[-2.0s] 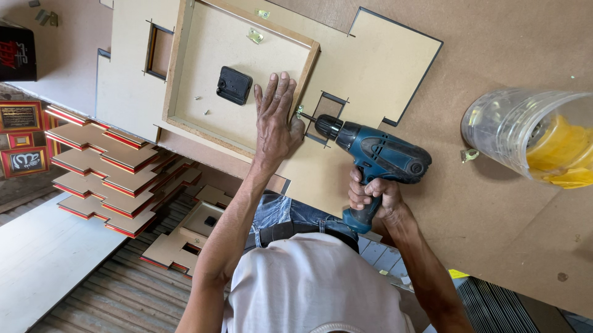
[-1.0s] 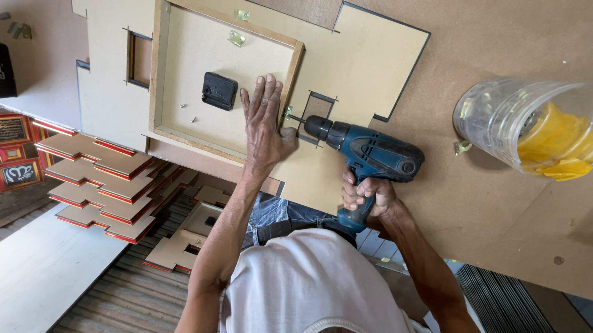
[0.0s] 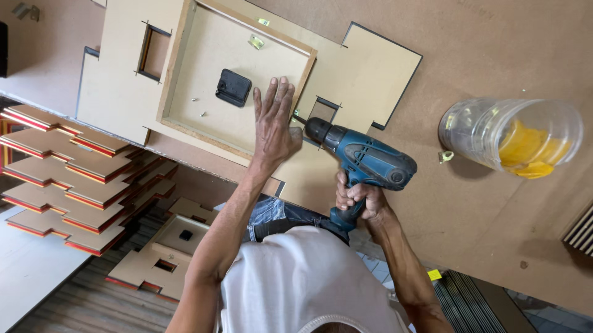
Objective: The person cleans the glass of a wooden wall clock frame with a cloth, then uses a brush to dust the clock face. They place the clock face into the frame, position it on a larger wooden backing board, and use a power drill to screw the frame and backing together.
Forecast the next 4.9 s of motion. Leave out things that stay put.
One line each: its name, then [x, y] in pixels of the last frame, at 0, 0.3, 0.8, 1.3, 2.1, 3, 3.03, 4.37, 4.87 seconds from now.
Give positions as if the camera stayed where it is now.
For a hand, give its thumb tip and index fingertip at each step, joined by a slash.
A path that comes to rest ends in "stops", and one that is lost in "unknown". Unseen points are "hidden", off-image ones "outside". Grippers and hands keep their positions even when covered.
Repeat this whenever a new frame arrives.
blue power drill: [368, 164] [424, 196] [396, 259] [361, 312] [393, 297] [355, 299] [355, 297] hidden hidden
wooden clock frame with backing board: [237, 83] [233, 85] [236, 84] [244, 86] [270, 63] stops
small silver screw: [195, 100] [195, 100] [195, 100] [195, 100] [195, 100] hidden hidden [302, 133] [291, 129]
left hand: [292, 127]/[291, 78] [309, 117]/[298, 70] [200, 122]/[175, 68] [205, 144]/[195, 90] [295, 147]/[295, 131] [280, 91]/[283, 89] [279, 92]/[282, 90] [304, 110]/[310, 116] [294, 113]/[298, 119]
right hand: [349, 191]/[341, 178] [389, 214]/[384, 186] [356, 261]/[368, 233] [318, 295]/[338, 270] [348, 291]/[363, 267] [314, 289]/[335, 265] [311, 287]/[334, 264] unknown

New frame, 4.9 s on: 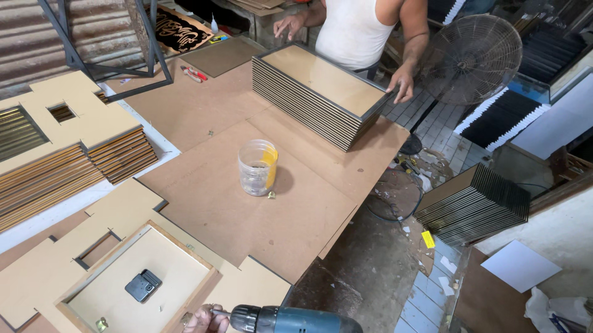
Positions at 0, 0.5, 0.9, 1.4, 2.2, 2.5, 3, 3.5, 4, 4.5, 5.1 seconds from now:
small silver screw: [215, 312] outside outside outside [195, 320] [193, 325] [192, 327] [189, 326] [189, 327] [191, 329] [197, 331]
left hand: [208, 308]/[216, 308] outside outside outside/[187, 304] outside/[193, 294] outside/[192, 295] outside/[192, 295] [194, 329]/[191, 295] outside/[190, 295] outside/[193, 298] outside/[197, 299]

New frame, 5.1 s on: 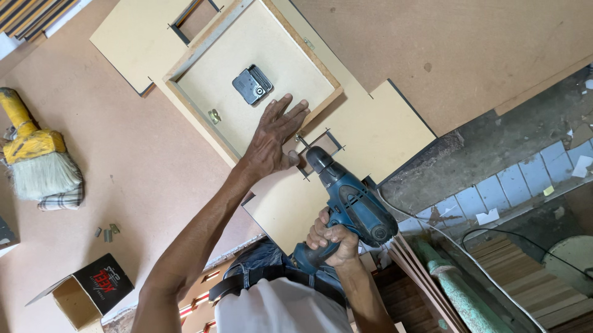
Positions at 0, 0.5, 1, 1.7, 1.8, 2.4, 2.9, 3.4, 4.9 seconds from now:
blue power drill: [352, 205] [353, 206] [352, 206] [474, 237] [497, 237] [515, 192] [518, 194] [516, 223] [441, 237]
wooden clock frame with backing board: [253, 86] [253, 86] [253, 86] [261, 81] [261, 80] [260, 97] [263, 103] stops
small silver screw: hidden hidden hidden [288, 114] [288, 114] [288, 114] hidden hidden [336, 153]
left hand: [306, 158]/[305, 110] [304, 156]/[307, 110] [306, 146]/[308, 110] [259, 169]/[263, 138] [256, 154]/[262, 138] [346, 153]/[315, 123] [289, 62]/[290, 60] [294, 62]/[294, 76] [333, 147]/[339, 139]
right hand: [330, 234]/[327, 222] [330, 233]/[327, 221] [329, 233]/[326, 219] [429, 251]/[428, 224] [445, 250]/[444, 222] [472, 225]/[460, 195] [477, 226]/[468, 195] [466, 250]/[460, 216] [404, 266]/[400, 234]

